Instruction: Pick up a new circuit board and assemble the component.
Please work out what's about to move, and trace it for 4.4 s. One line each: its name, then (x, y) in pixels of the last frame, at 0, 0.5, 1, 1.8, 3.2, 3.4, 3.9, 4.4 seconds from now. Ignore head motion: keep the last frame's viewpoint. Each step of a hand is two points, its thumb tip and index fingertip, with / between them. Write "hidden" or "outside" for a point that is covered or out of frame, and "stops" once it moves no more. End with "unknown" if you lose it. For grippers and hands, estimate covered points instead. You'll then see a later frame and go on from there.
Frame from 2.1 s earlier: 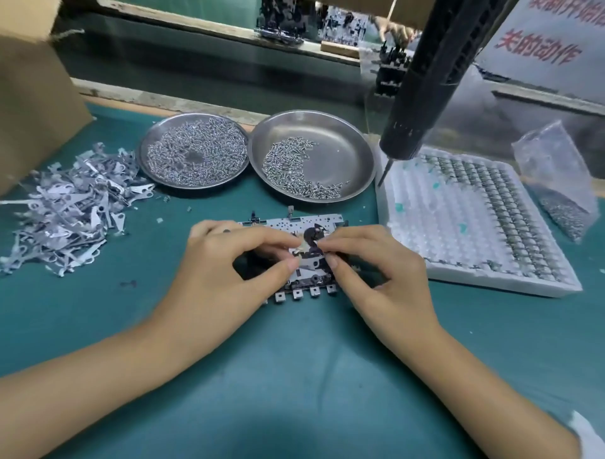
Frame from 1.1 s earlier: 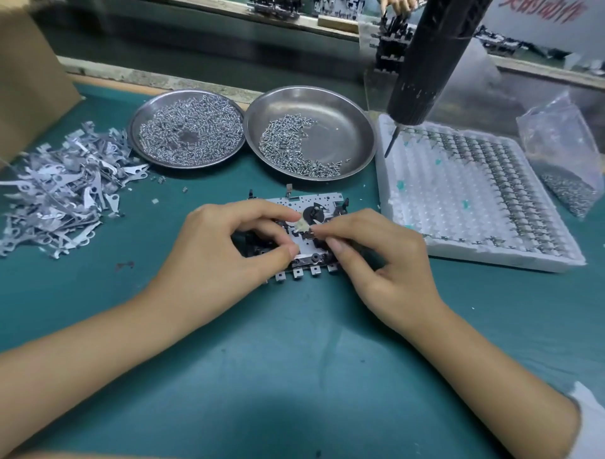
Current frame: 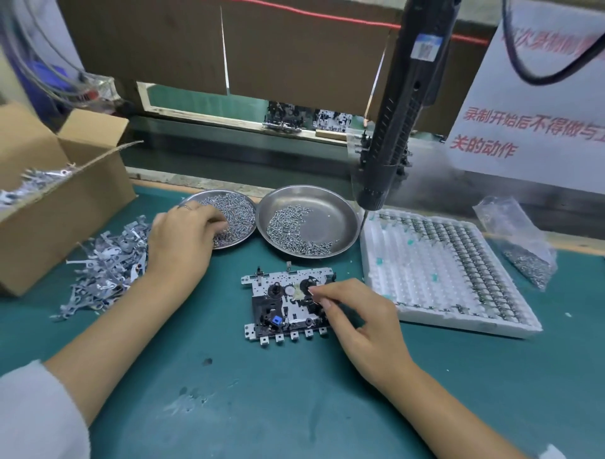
left hand: (221, 219)/(223, 217) (229, 219)/(231, 208) (251, 229)/(255, 221) (299, 255)/(294, 229) (316, 273)/(320, 250) (296, 256)/(303, 244) (293, 252)/(297, 239) (301, 262)/(302, 247)
right hand: (327, 297)/(311, 288) (297, 240)/(303, 237) (304, 238)/(305, 240) (310, 247)/(305, 245) (325, 269)/(317, 262) (398, 245)/(394, 240) (446, 236)/(417, 222) (430, 253)/(425, 253)

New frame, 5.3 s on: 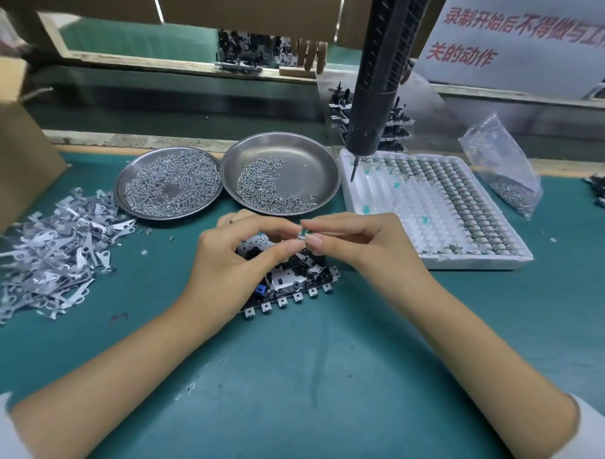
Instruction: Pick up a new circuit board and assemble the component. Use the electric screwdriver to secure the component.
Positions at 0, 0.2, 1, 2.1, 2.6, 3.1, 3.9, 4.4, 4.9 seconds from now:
black and silver mechanism board: (286, 274) (286, 274) (286, 274) (286, 274) (273, 270) (273, 268) (282, 263) (272, 268) (271, 270)
black electric screwdriver: (386, 62) (386, 62) (386, 62) (386, 62) (386, 62) (386, 62) (361, 39) (343, 113) (336, 122)
small green and silver component: (303, 234) (306, 235) (304, 235) (281, 278) (277, 283) (283, 283) (285, 281) (282, 283) (281, 284)
left hand: (305, 241)/(302, 228) (306, 244)/(305, 229) (304, 243)/(305, 227) (234, 230)/(243, 225) (281, 290)/(287, 262) (286, 293)/(289, 262) (292, 293)/(295, 273) (288, 293)/(288, 274) (288, 292)/(286, 278)
right hand: (308, 241)/(302, 223) (307, 239)/(302, 219) (310, 238)/(303, 224) (288, 283)/(279, 276) (291, 286)/(279, 283) (295, 284)/(280, 275) (300, 77)/(341, 50) (272, 148)/(308, 143) (273, 140)/(304, 142)

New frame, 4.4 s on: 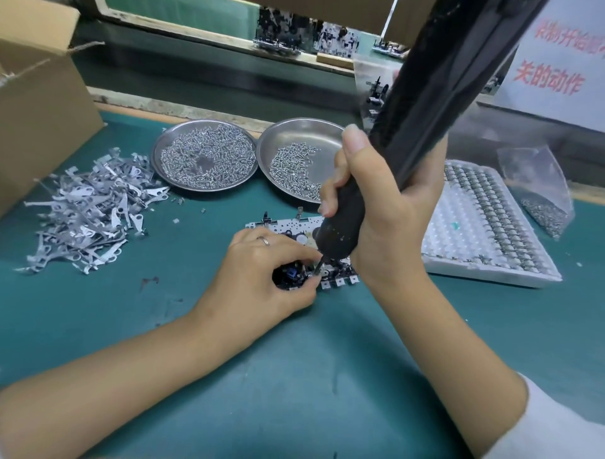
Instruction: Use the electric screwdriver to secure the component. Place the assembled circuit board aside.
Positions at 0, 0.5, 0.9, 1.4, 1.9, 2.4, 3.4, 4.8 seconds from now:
black and silver mechanism board: (302, 254) (301, 256) (300, 257) (301, 256) (306, 254) (311, 255) (470, 361) outside
black and silver mechanism board: (395, 110) (395, 110) (395, 110) (395, 110) (395, 110) (395, 110) (395, 110) (424, 70)
black electric screwdriver: (425, 104) (415, 113) (416, 118) (412, 120) (432, 112) (420, 112) outside outside
left hand: (318, 281)/(319, 262) (318, 280)/(317, 265) (318, 279)/(318, 263) (316, 280)/(315, 265) (318, 281)/(323, 261) (324, 282)/(322, 259) (255, 197)/(269, 193) (412, 90)/(403, 73)
right hand: (339, 131)/(377, 131) (349, 122)/(373, 129) (346, 125)/(371, 130) (341, 135)/(368, 140) (367, 120)/(389, 130) (374, 125)/(401, 106) (406, 389)/(404, 362) (378, 232)/(381, 189)

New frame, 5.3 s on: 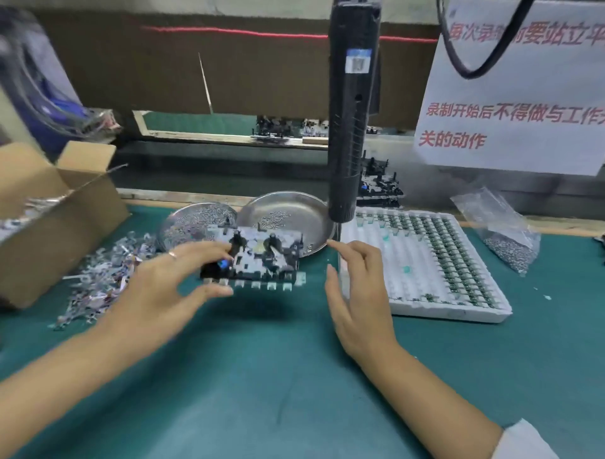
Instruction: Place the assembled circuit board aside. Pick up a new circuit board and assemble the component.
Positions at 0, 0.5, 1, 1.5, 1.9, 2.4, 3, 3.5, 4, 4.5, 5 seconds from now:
black and silver mechanism board: (255, 256) (263, 307) (266, 300) (266, 300) (272, 293) (270, 293) (268, 294) (270, 296) stops
flat silver metal lever: hidden hidden (133, 278) (272, 301) (280, 290) (276, 302) stops
left hand: (237, 280)/(233, 254) (189, 298)/(186, 281) (148, 279)/(146, 287) (260, 293)/(261, 301) (273, 295)/(279, 288) (270, 298)/(273, 299) (271, 302)/(266, 303) (271, 304)/(269, 304) (272, 308)/(268, 307) (272, 308)/(267, 310) (273, 308)/(270, 305)
right hand: (330, 266)/(330, 242) (272, 334)/(273, 296) (281, 320)/(276, 290) (286, 292)/(278, 276) (294, 291)/(285, 280) (292, 296)/(282, 280) (284, 310)/(278, 290) (299, 293)/(288, 280) (283, 307)/(289, 307) (302, 311)/(297, 313) (302, 282)/(301, 297)

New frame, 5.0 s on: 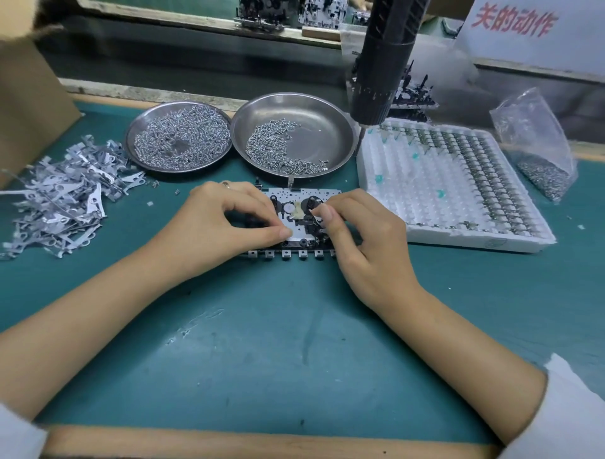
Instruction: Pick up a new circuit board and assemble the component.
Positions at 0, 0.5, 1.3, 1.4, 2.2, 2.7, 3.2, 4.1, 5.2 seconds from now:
left hand: (295, 235)/(288, 232) (293, 236)/(289, 228) (187, 135)/(187, 135) (184, 129)/(184, 130) (192, 135)/(188, 137) (284, 173)/(281, 164) (307, 188)/(303, 173) (296, 181)/(292, 173) (299, 180)/(293, 171)
right hand: (328, 205)/(323, 222) (328, 205)/(325, 221) (327, 207)/(322, 224) (326, 208)/(322, 223) (307, 159)/(298, 146) (303, 154)/(303, 134) (317, 172)/(315, 161) (298, 167)/(298, 155) (312, 146)/(306, 134)

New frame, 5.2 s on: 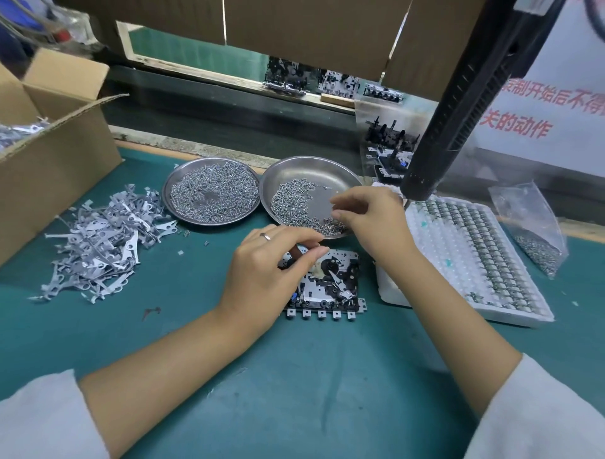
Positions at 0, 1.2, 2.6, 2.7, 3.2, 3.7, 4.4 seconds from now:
left hand: (326, 248)/(320, 237) (326, 250)/(321, 237) (341, 264)/(332, 245) (344, 266)/(333, 248) (340, 264)/(333, 246) (341, 272)/(349, 260) (329, 246)/(329, 238)
right hand: (334, 210)/(329, 198) (325, 214)/(328, 203) (347, 259)/(346, 240) (346, 261)/(345, 240) (345, 262)/(343, 244) (358, 274)/(345, 255) (504, 296)/(477, 275)

